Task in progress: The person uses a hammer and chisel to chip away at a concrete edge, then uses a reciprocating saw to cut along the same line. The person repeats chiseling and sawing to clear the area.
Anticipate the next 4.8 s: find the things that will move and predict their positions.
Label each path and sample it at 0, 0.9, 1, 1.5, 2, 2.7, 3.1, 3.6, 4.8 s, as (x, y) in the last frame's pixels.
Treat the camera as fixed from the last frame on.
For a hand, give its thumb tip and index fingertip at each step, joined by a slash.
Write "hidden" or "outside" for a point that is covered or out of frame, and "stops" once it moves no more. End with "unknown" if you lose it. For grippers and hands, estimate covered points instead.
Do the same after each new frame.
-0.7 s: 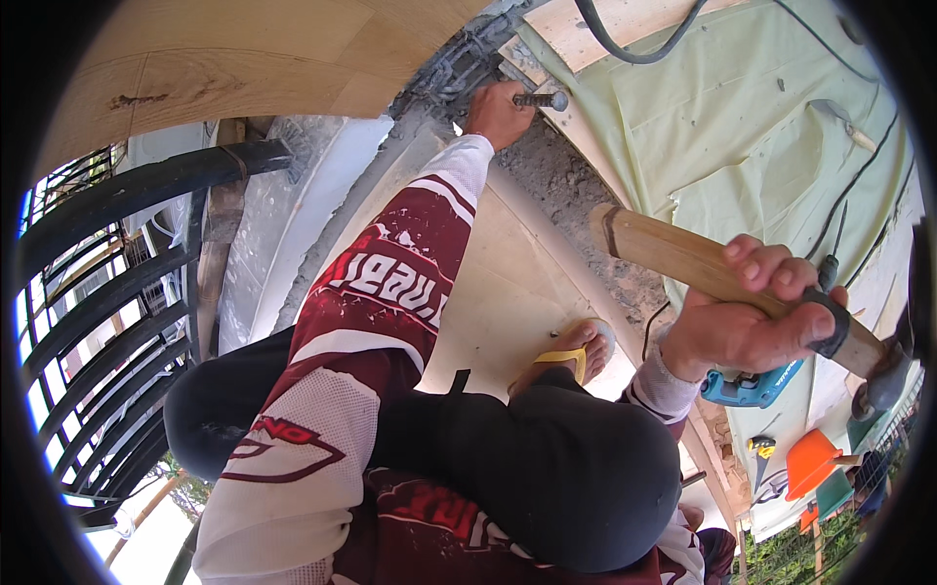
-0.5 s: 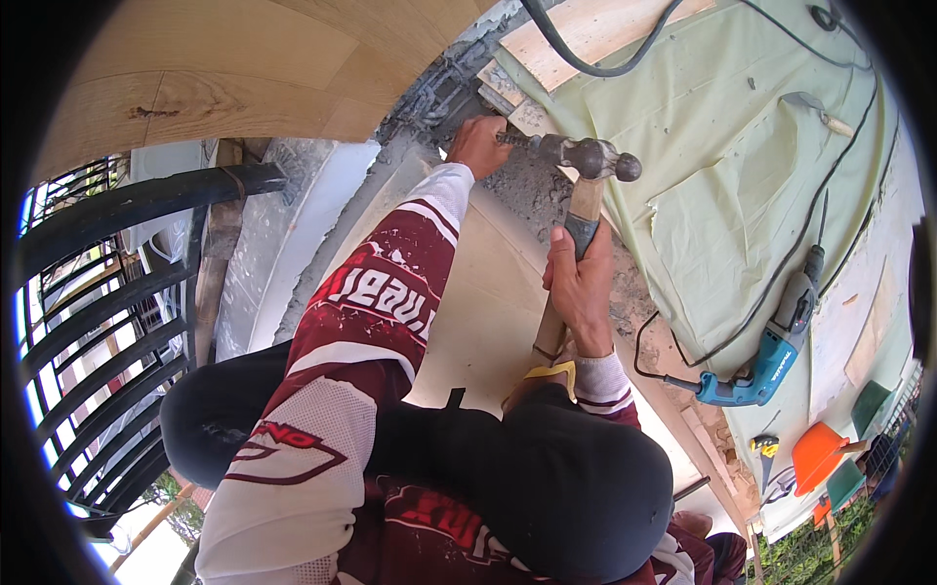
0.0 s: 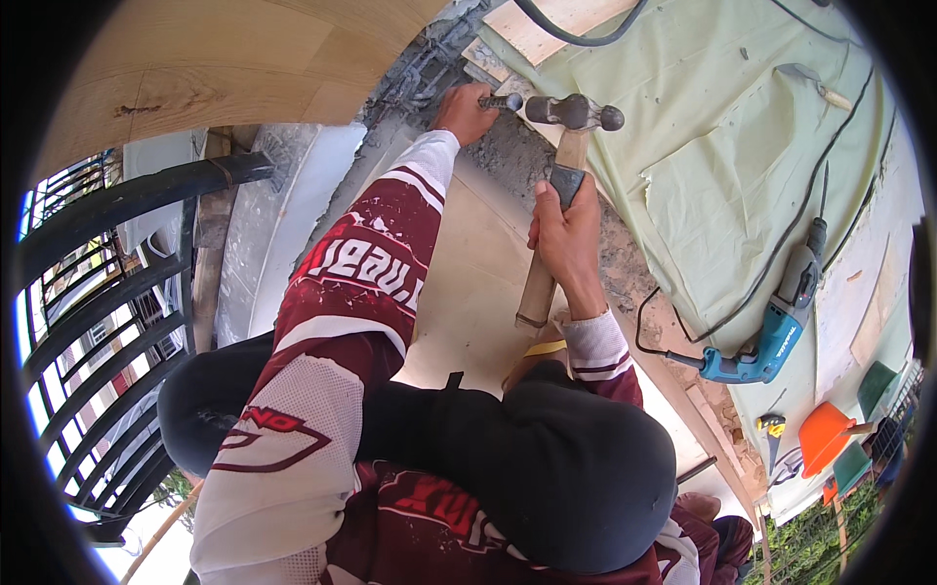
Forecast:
ball-peen hammer with wooden handle: (564, 187) (803, 286) (552, 186) (652, 209) (741, 268) (553, 200) (774, 350) (860, 403) (575, 218)
steel chisel: (492, 102) (504, 104) (500, 102) (496, 104) (489, 102) (479, 105) (478, 103) (453, 102) (453, 108)
left hand: (497, 105)/(487, 100) (500, 109)/(490, 106) (498, 111)/(488, 107) (493, 112)/(486, 105) (490, 110)/(482, 105) (479, 113)/(469, 101) (464, 115)/(467, 94) (406, 118)/(416, 95) (416, 100)/(427, 78)
right hand: (542, 193)/(552, 188) (850, 272)/(840, 216) (567, 170)/(580, 164) (638, 173)/(658, 154) (774, 228)/(777, 201) (526, 221)/(529, 223) (796, 313)/(765, 271) (870, 379)/(856, 330) (534, 214)/(538, 224)

